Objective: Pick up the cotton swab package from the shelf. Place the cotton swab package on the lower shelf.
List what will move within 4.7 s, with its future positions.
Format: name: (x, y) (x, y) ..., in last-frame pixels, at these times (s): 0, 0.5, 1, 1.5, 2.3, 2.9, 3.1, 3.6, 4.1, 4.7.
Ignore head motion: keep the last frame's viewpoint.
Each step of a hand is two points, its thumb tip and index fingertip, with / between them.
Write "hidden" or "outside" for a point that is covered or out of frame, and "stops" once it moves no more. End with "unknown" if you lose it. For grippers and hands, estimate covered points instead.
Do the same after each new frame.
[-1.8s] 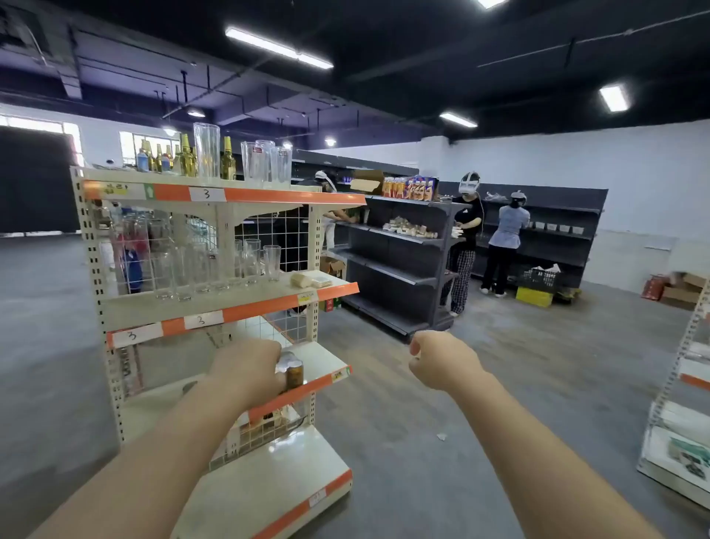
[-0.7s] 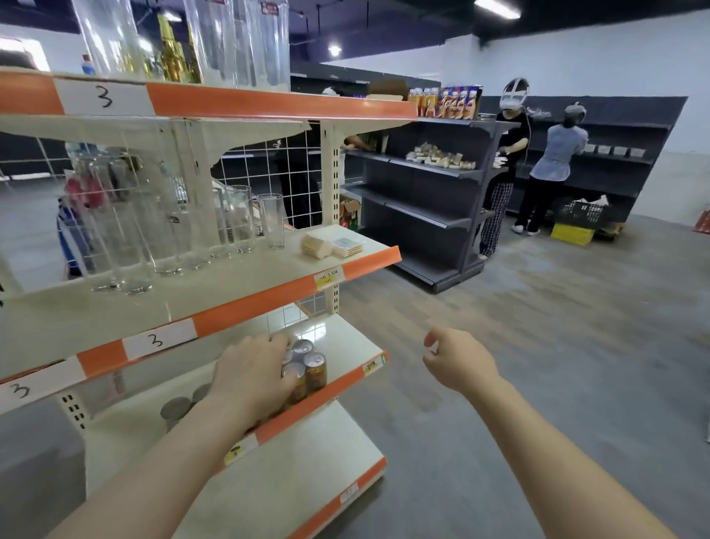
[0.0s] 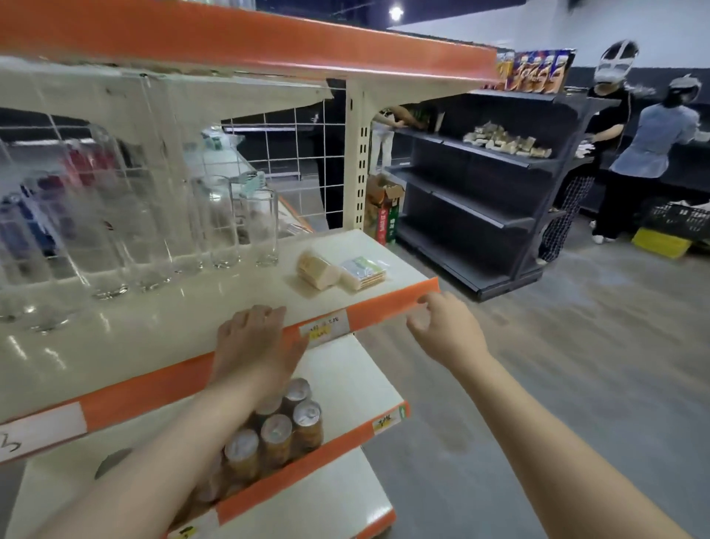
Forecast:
flat cotton swab packet with green label: (363, 272) (363, 272) (358, 267) (366, 263) (485, 243) (549, 266) (556, 271) (547, 250) (538, 227) (541, 201)
round cotton swab pack with yellow label: (318, 270) (318, 270) (316, 264) (330, 267) (448, 243) (513, 268) (520, 272) (518, 248) (510, 227) (513, 202)
left hand: (304, 322)/(286, 291) (304, 292)/(293, 247) (325, 276)/(310, 241) (344, 278)/(320, 233) (452, 258)/(444, 216) (512, 275)/(512, 242) (521, 279)/(520, 248) (518, 251)/(519, 228) (510, 231)/(511, 209) (513, 207)/(511, 188)
right hand: (412, 310)/(418, 295) (379, 279)/(387, 258) (346, 281)/(360, 256) (358, 274)/(371, 250) (481, 257)/(490, 222) (551, 281)/(556, 250) (559, 284)/(562, 262) (549, 262)/(552, 242) (540, 238)/(542, 220) (543, 210)/(543, 195)

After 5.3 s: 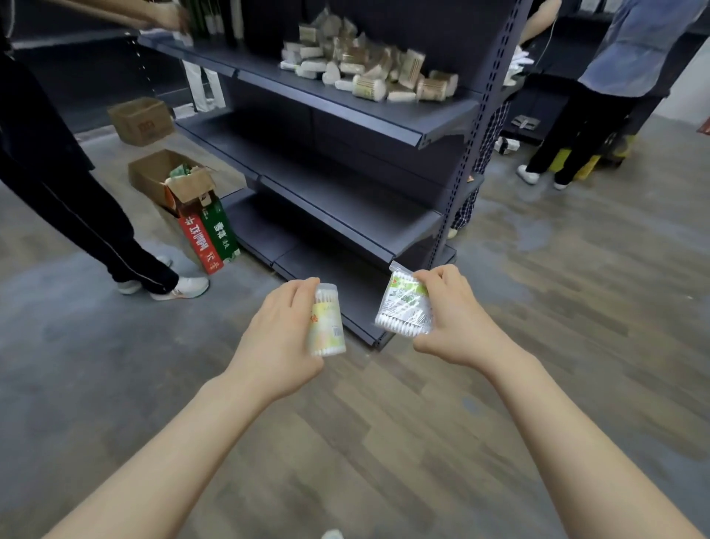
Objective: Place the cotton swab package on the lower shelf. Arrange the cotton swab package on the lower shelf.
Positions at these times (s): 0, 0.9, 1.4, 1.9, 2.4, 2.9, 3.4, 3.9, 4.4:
flat cotton swab packet with green label: (406, 302) (384, 170) (395, 138) (396, 114) (396, 106) (403, 111) stops
round cotton swab pack with yellow label: (326, 320) (322, 177) (340, 139) (346, 101) (349, 90) (358, 86) (364, 91) (363, 95) (377, 101)
left hand: (320, 347)/(319, 269) (318, 193)/(319, 144) (337, 153)/(339, 110) (344, 114)/(350, 75) (351, 100)/(353, 64) (357, 86)/(368, 76) (362, 89)/(373, 88) (356, 93)/(369, 100) (373, 105)/(388, 95)
right hand: (414, 333)/(408, 273) (387, 186)/(385, 153) (398, 150)/(397, 122) (392, 124)/(404, 99) (390, 112)/(410, 91) (398, 114)/(417, 98) (399, 117)/(413, 101) (395, 117)/(409, 108) (401, 117)/(414, 108)

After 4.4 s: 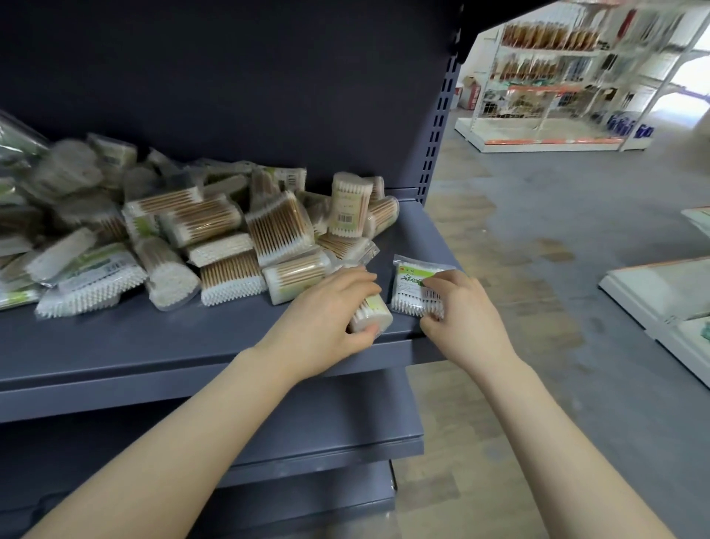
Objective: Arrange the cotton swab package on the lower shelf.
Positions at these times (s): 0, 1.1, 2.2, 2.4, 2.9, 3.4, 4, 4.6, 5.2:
flat cotton swab packet with green label: (419, 289) (406, 251) (402, 245) (400, 243) (398, 243) (398, 242) (358, 246) stops
round cotton swab pack with yellow label: (369, 310) (353, 274) (352, 266) stops
left hand: (375, 325)/(378, 286) (356, 298)/(350, 259) (337, 252)/(333, 246) (331, 243)/(330, 235) (350, 219)/(342, 168) (379, 224)/(370, 158) (382, 237)/(367, 161) (377, 241)/(360, 181) (371, 243)/(349, 196)
right hand: (433, 313)/(424, 278) (428, 280)/(412, 254) (431, 265)/(425, 243) (429, 261)/(421, 241) (424, 255)/(421, 233) (409, 253)/(420, 227) (408, 223)/(409, 206) (402, 192)/(397, 192) (395, 187)/(384, 194)

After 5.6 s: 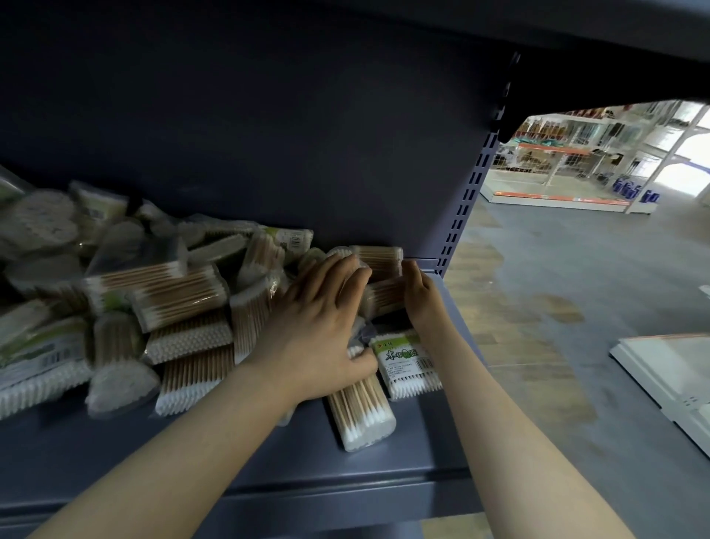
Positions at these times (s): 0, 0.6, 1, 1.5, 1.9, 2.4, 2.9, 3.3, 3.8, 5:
flat cotton swab packet with green label: (407, 363) (407, 363) (407, 363) (407, 363) (407, 363) (407, 363) (407, 363) (407, 363) (407, 363) (352, 396)
round cotton swab pack with yellow label: (359, 407) (359, 407) (359, 407) (359, 407) (359, 407) (359, 407) (359, 407) (359, 407) (359, 407) (302, 429)
round cotton swab pack with barcode label: (343, 281) (333, 284) (334, 285) (330, 287) (323, 288) (312, 288) (300, 289) (294, 290) (296, 291) (297, 300)
round pack of wooden cotton swabs: (384, 297) (373, 299) (372, 299) (367, 302) (362, 303) (354, 303) (345, 304) (340, 304) (343, 304) (348, 308)
clear pack of wooden cotton swabs: (377, 261) (364, 261) (364, 261) (362, 260) (357, 260) (348, 260) (338, 260) (334, 260) (335, 262) (341, 270)
left hand: (370, 353)/(355, 282) (358, 352)/(346, 279) (375, 361)/(346, 279) (363, 363)/(342, 281) (352, 364)/(335, 281) (340, 367)/(326, 281) (329, 367)/(317, 278) (323, 369)/(312, 279) (324, 369)/(313, 279) (336, 433)/(314, 406)
right hand: (404, 261)/(388, 265) (399, 258)/(383, 262) (388, 267)/(383, 259) (389, 269)/(383, 259) (386, 270)/(382, 258) (376, 269)/(372, 258) (368, 268)/(366, 257) (362, 269)/(357, 258) (368, 274)/(362, 270) (361, 357)/(356, 334)

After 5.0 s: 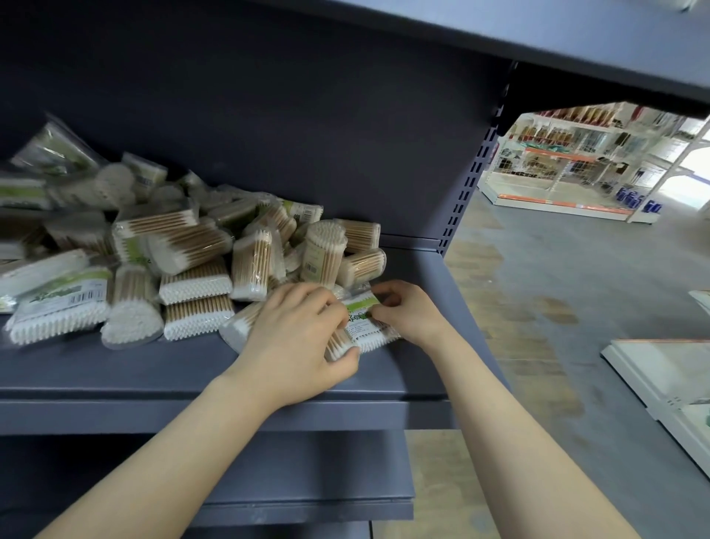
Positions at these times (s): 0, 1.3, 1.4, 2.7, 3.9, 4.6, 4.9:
flat cotton swab packet with green label: (368, 320) (410, 335) (410, 334) (402, 309) (405, 318) (444, 268) (446, 256)
left hand: (354, 349)/(335, 334) (346, 348)/(340, 353) (346, 353)/(344, 356) (373, 357)/(361, 345) (341, 363)/(332, 349) (384, 289)/(381, 263) (408, 287)/(404, 243)
right hand: (371, 310)/(367, 292) (418, 324)/(437, 293) (418, 325)/(431, 295) (422, 321)/(415, 292) (418, 327)/(417, 323) (450, 285)/(448, 278) (450, 275)/(446, 268)

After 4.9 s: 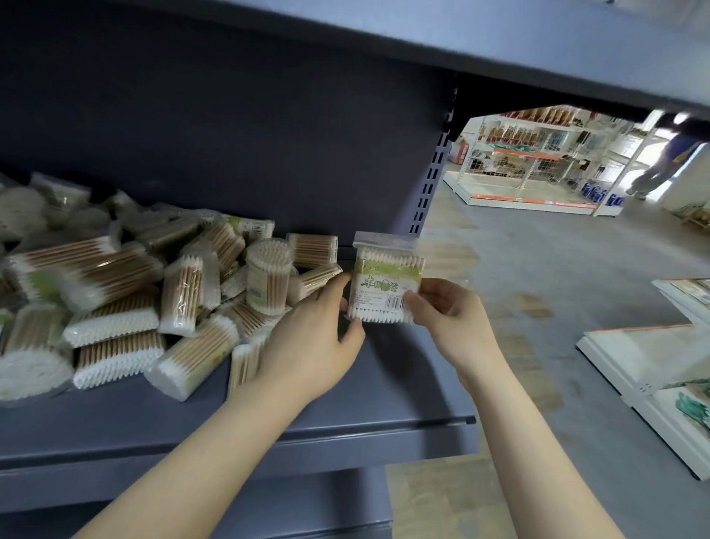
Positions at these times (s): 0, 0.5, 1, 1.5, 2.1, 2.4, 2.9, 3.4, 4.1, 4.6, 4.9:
flat cotton swab packet with green label: (385, 281) (372, 283) (379, 298) (382, 298) (379, 268) (378, 257) (378, 247) stops
left hand: (359, 310)/(353, 262) (351, 316)/(351, 285) (337, 318)/(334, 273) (353, 296)/(352, 264) (353, 286)/(343, 257) (349, 278)/(336, 239) (346, 277)/(330, 237) (345, 278)/(329, 239) (353, 260)/(350, 247) (312, 278)/(305, 282) (245, 275)/(251, 252)
right hand: (405, 293)/(400, 286) (391, 294)/(388, 291) (396, 310)/(402, 293) (399, 307)/(398, 272) (394, 271)/(387, 241) (396, 264)/(388, 236) (396, 256)/(388, 226) (383, 265)/(385, 227) (395, 264)/(388, 239) (382, 299)/(374, 281) (363, 308)/(352, 284)

